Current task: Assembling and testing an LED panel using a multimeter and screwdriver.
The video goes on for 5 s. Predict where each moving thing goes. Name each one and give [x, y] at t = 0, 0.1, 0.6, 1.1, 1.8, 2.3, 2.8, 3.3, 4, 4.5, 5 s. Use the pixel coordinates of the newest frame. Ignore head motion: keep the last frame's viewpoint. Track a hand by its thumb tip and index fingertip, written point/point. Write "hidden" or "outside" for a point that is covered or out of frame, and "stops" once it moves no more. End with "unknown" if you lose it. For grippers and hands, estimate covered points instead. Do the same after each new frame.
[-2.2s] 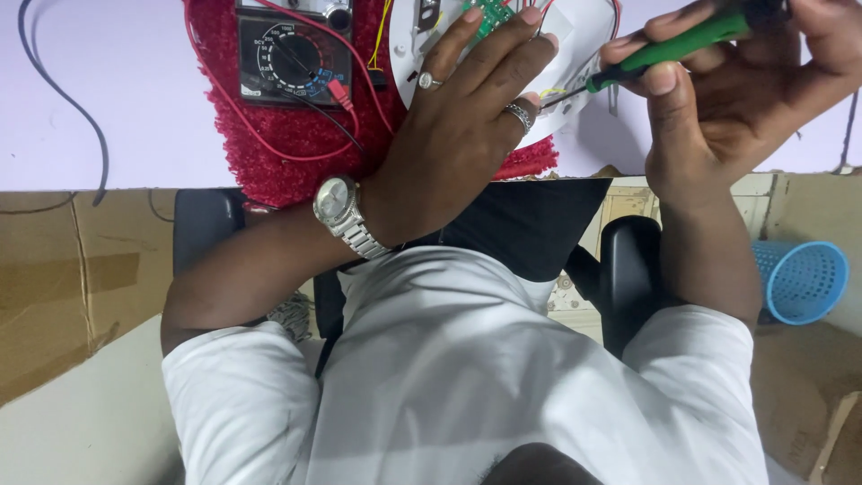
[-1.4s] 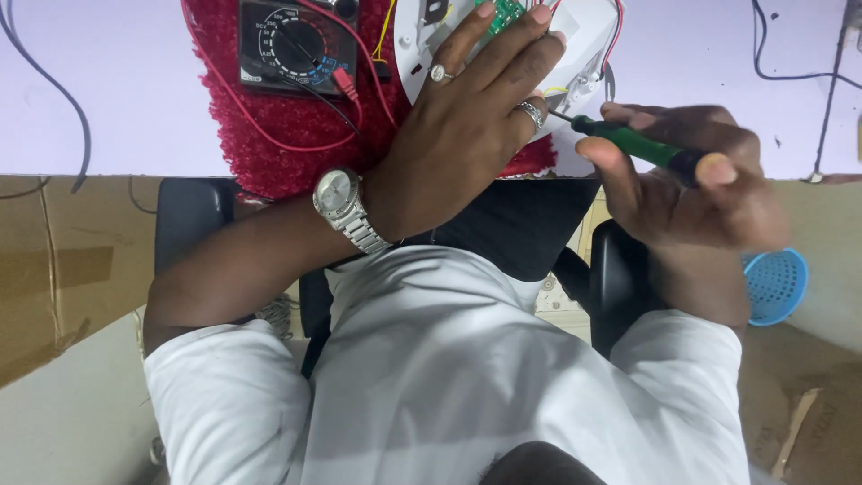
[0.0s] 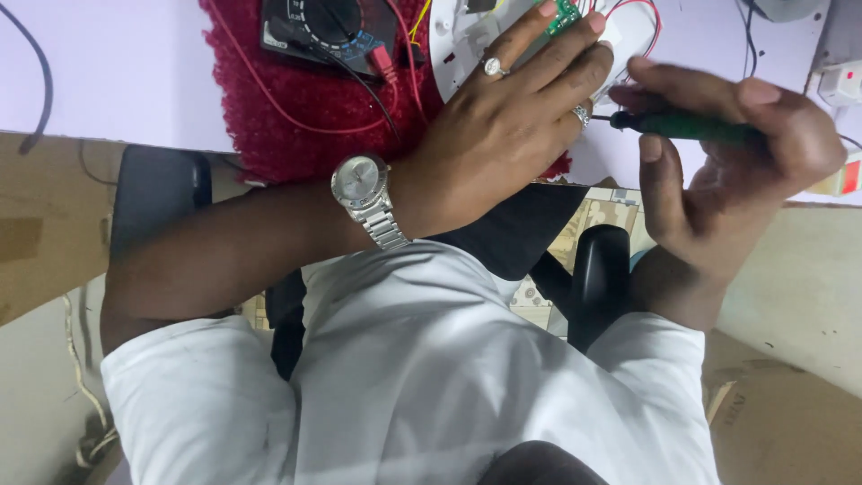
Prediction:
green-handled screwdriver: [680, 127] [674, 133] [707, 117] [700, 109] [706, 117] [698, 124] [698, 124] [688, 129] [708, 74] [745, 71] [722, 72]
round white LED panel with circuit board: [552, 19] [549, 18] [550, 23] [546, 30] [548, 29] [553, 24] [562, 18] [559, 26] [615, 39] hidden hidden
left hand: [570, 96]/[596, 79] [585, 102]/[583, 99] [587, 110]/[577, 111] [583, 105]/[583, 93] [581, 110]/[582, 108] [567, 103]/[610, 88] [564, 102]/[616, 64] [553, 107]/[610, 66] [573, 46]/[616, 13] unknown
right hand: [644, 134]/[751, 105] [629, 132]/[720, 117] [627, 138]/[757, 90] [630, 121]/[734, 65] [606, 153]/[755, 71] [632, 136]/[751, 91] [647, 129]/[744, 85] [630, 133]/[683, 97] [672, 101]/[729, 18] [635, 187]/[670, 100] [691, 60]/[739, 38]

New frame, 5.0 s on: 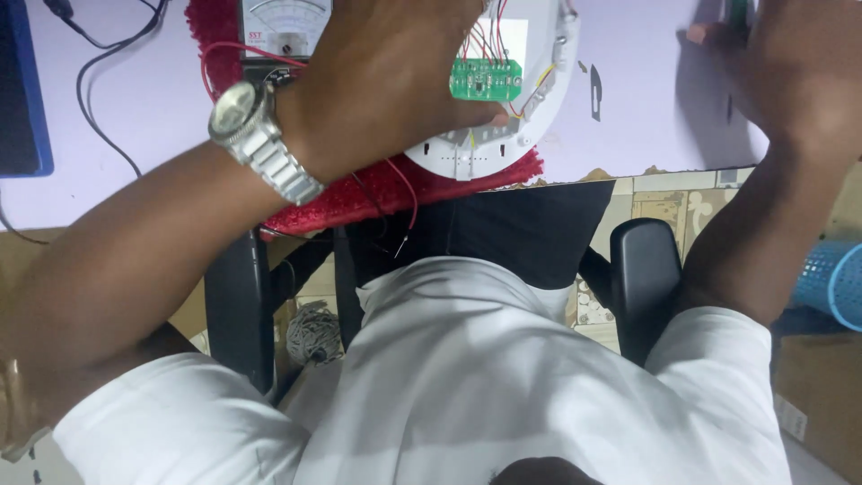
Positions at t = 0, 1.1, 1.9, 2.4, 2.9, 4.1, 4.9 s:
green-handled screwdriver: [737, 24] [578, 114] [599, 111] [598, 107] [595, 110] [560, 144] [571, 129]
right hand: [706, 21]/outside [594, 123]/[675, 79] [596, 123]/[690, 80] [595, 121]/[683, 82] [596, 123]/[679, 90] [575, 179]/[596, 154] [621, 160]/[641, 130]

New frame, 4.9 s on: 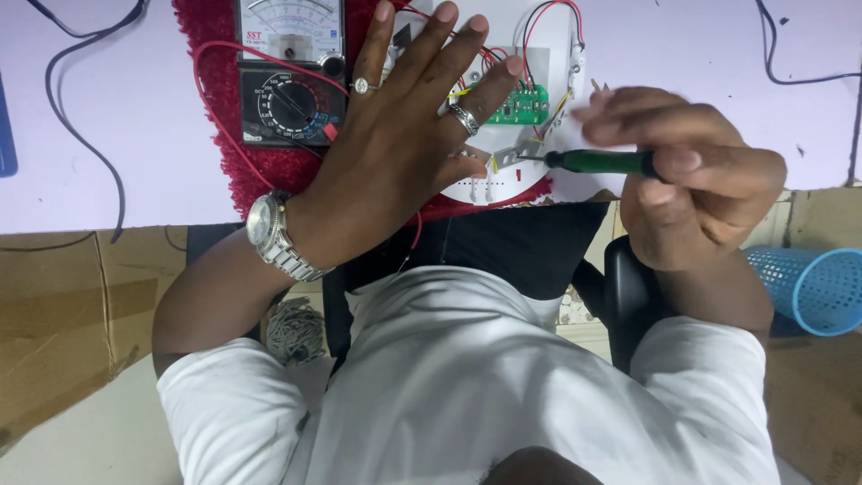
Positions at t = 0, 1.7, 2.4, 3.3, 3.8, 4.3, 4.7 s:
green-handled screwdriver: [595, 162] [695, 92] [693, 80] stops
round white LED panel with circuit board: [493, 89] [486, 91] [487, 83] [479, 83] stops
left hand: [476, 169]/[517, 69] [617, 123]/[606, 150] [510, 162]/[516, 131] [487, 148]/[523, 112] [498, 146]/[517, 110] [503, 149]/[517, 107] [494, 145]/[519, 109]
right hand: [644, 195]/[668, 166] [702, 27]/[716, 32] [540, 154]/[538, 145] [508, 154]/[526, 134] [504, 151]/[525, 129] [505, 154]/[528, 132] [518, 151]/[534, 145]

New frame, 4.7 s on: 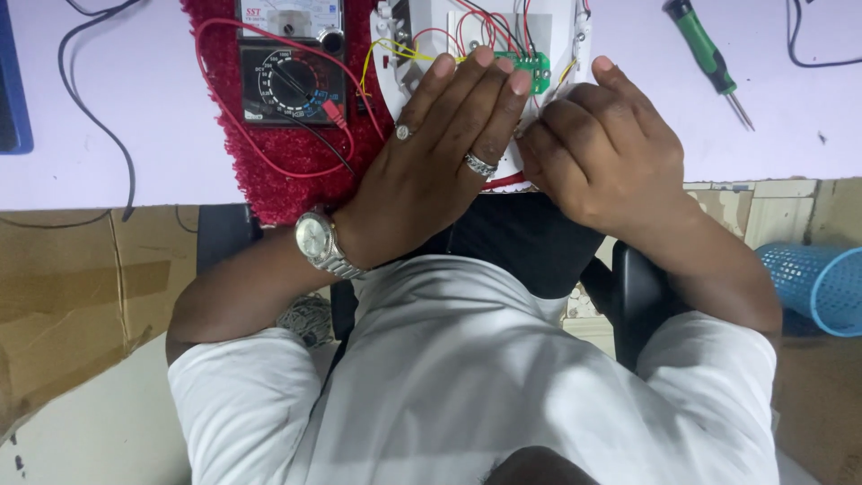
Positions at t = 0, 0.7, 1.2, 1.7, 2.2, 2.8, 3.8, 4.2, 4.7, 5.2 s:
red multimeter test lead: [339, 65] [339, 65] [339, 65] [360, 86] [355, 80] [374, 71] [381, 63] [390, 74] [386, 58] [380, 20]
black multimeter test lead: [339, 156] [339, 156] [339, 156] [339, 156] [345, 172] [372, 239] [454, 213] [460, 208] [514, 169] [406, 231]
left hand: [499, 123]/[525, 83] [500, 133]/[522, 95] [372, 253]/[371, 211] [394, 274]/[382, 265] [420, 244]/[418, 205] [465, 358]/[491, 339] [498, 241]/[493, 219] [504, 244]/[508, 220] [494, 232]/[498, 217] [409, 179]/[406, 168]
right hand: [524, 129]/[540, 123] [514, 171]/[539, 167] [504, 310]/[533, 257] [425, 259]/[420, 225] [453, 244]/[454, 235] [491, 295]/[473, 258] [506, 227]/[501, 229] [504, 234]/[547, 219] [493, 292]/[493, 212] [459, 266]/[457, 259]

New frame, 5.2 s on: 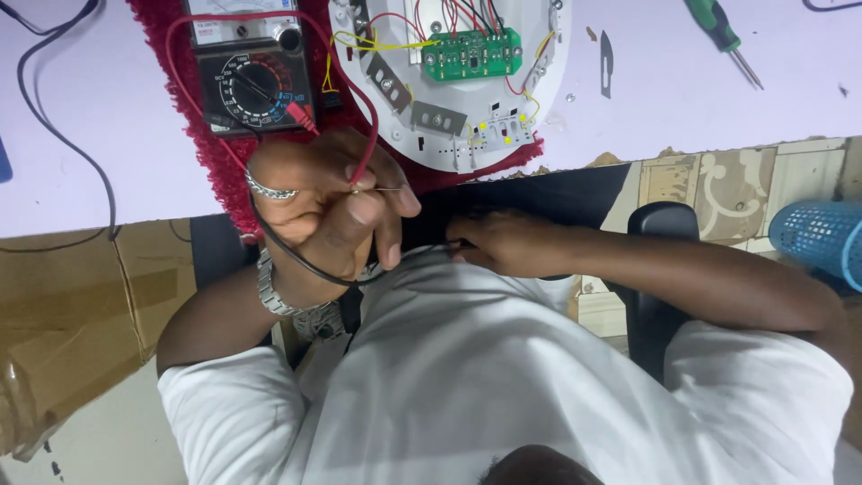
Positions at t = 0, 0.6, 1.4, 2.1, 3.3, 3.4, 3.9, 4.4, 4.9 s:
red multimeter test lead: [318, 27] [288, 6] [306, 11] [278, 42] [256, 37] [248, 41] [251, 65] [271, 62] [276, 62]
black multimeter test lead: [337, 279] [390, 263] [431, 223] [354, 282] [397, 263] [393, 263] [376, 267] [372, 253] [378, 246]
left hand: [366, 198]/[361, 187] [294, 187]/[292, 160] [364, 190]/[351, 178] [498, 187]/[463, 193] [467, 185]/[496, 159] [463, 177]/[490, 157] [458, 193]/[479, 162] [436, 193]/[482, 172] [478, 179]/[485, 165]
right hand: [455, 259]/[454, 251] [608, 203]/[616, 218] [860, 198]/[844, 185] [698, 223]/[668, 175] [578, 126]/[623, 82] [566, 139]/[601, 106] [584, 139]/[580, 140] [525, 160]/[526, 158] [524, 156]/[522, 151]

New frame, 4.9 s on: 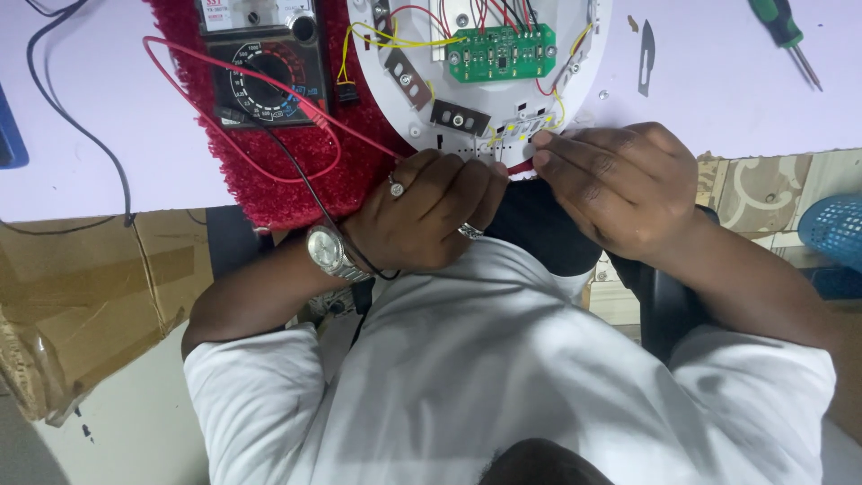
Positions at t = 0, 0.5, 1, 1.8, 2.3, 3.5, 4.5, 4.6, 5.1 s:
red multimeter test lead: [276, 84] [275, 101] [276, 98] [279, 99] [274, 95] [277, 92] [276, 86] stops
left hand: [495, 187]/[502, 171] [498, 175]/[496, 176] [502, 174]/[485, 186] [491, 176]/[480, 187] [496, 187]/[488, 172] [502, 171]/[486, 170] stops
right hand: [545, 163]/[543, 157] [545, 162]/[543, 157] [548, 161]/[547, 159] [580, 147]/[576, 138] [575, 145]/[572, 136] [571, 135]/[575, 135] stops

